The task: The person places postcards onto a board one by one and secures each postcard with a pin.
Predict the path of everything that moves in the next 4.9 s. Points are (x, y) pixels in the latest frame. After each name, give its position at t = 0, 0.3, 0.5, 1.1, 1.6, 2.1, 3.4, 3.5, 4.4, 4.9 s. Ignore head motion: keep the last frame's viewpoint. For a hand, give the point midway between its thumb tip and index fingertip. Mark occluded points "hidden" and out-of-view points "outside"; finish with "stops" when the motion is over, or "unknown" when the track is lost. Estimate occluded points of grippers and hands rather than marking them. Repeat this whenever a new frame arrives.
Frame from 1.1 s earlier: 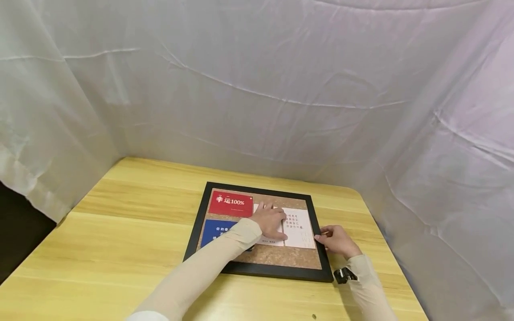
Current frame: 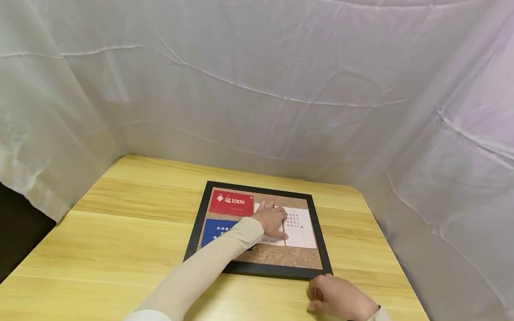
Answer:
small brass thumbtack: hidden hidden hidden hidden hidden hidden (318, 217) (317, 215) (310, 211) (307, 211)
right hand: (311, 306) (311, 315) (314, 313) (313, 299) (322, 271) unknown

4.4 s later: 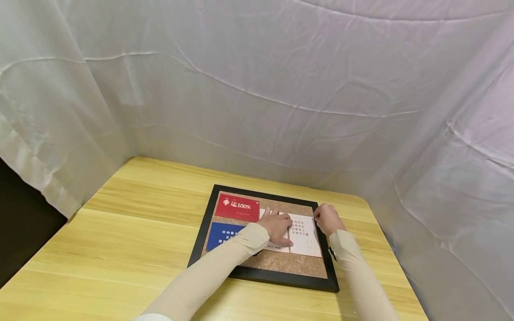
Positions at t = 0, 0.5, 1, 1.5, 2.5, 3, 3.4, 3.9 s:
right hand: (316, 218) (313, 218) (315, 218) (313, 221) (313, 220) (309, 221) (306, 222) (305, 222)

